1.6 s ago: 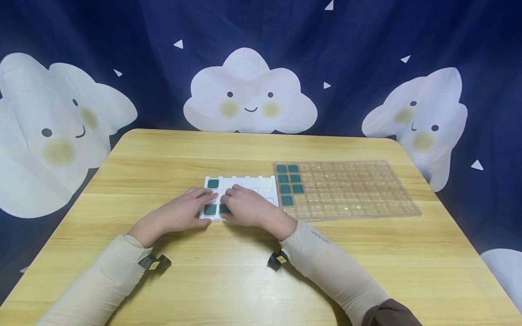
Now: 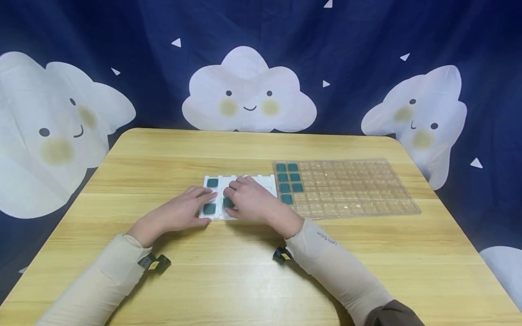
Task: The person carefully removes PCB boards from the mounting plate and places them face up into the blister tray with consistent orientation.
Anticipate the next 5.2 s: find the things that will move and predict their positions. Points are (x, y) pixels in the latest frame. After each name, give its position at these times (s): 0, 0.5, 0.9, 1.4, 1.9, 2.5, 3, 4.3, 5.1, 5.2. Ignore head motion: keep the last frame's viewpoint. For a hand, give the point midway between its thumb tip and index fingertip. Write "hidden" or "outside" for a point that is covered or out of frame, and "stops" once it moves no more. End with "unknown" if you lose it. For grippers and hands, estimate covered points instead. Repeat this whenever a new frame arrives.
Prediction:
green square PCB: (229, 203) (233, 201) (242, 199) (256, 198) (273, 195) (289, 196) (299, 194) (300, 197) hidden hidden
right hand: (225, 205) (229, 203) (236, 201) (251, 200) (268, 198) (284, 198) (294, 195) (298, 199) (285, 195) (281, 194)

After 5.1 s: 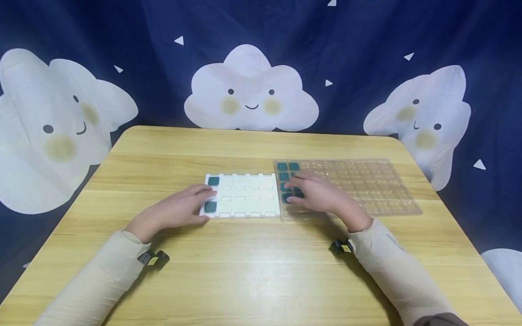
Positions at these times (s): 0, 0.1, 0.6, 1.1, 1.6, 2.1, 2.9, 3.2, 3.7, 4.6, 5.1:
green square PCB: (214, 181) (214, 181) (214, 181) (214, 181) (214, 181) (214, 181) (213, 181) (213, 181) (213, 181) (221, 178) (228, 180)
right hand: (285, 194) (281, 193) (262, 188) (244, 184) (230, 180) (217, 179) (211, 181) (210, 182) (209, 183) (216, 179) (223, 181)

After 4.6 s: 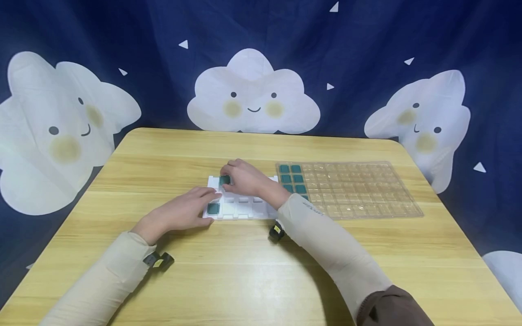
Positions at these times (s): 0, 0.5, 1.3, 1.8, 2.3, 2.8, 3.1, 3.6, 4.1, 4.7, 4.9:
green square PCB: (224, 180) (231, 182) (244, 184) (254, 186) (267, 190) (285, 193) (290, 197) (293, 205) (293, 208) stops
right hand: (220, 181) (227, 183) (239, 185) (250, 187) (263, 192) (280, 195) (285, 199) (288, 207) (289, 212) stops

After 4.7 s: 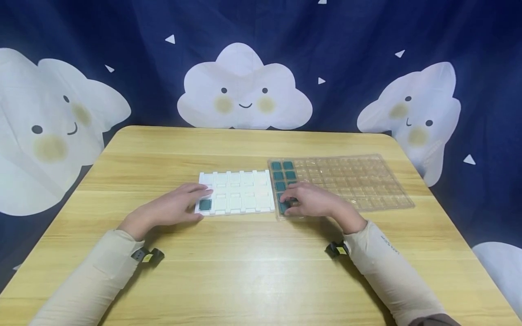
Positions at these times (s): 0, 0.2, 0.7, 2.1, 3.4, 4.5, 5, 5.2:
right hand: (282, 210) (282, 212) (281, 215) (250, 198) (199, 206) stops

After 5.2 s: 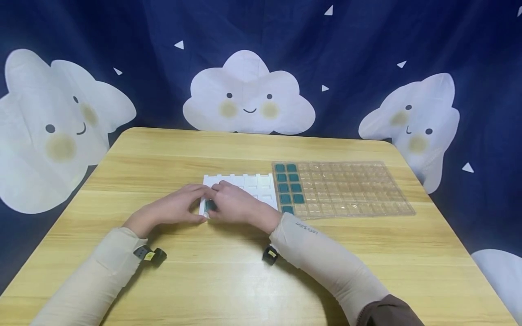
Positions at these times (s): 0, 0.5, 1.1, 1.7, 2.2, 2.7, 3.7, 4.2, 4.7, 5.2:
green square PCB: (210, 206) (216, 206) (229, 204) (250, 200) (263, 196) (275, 194) (299, 194) (303, 201) (302, 206) (302, 207)
right hand: (204, 206) (210, 208) (224, 206) (245, 201) (259, 198) (271, 196) (296, 195) (300, 203) (299, 209) (299, 210)

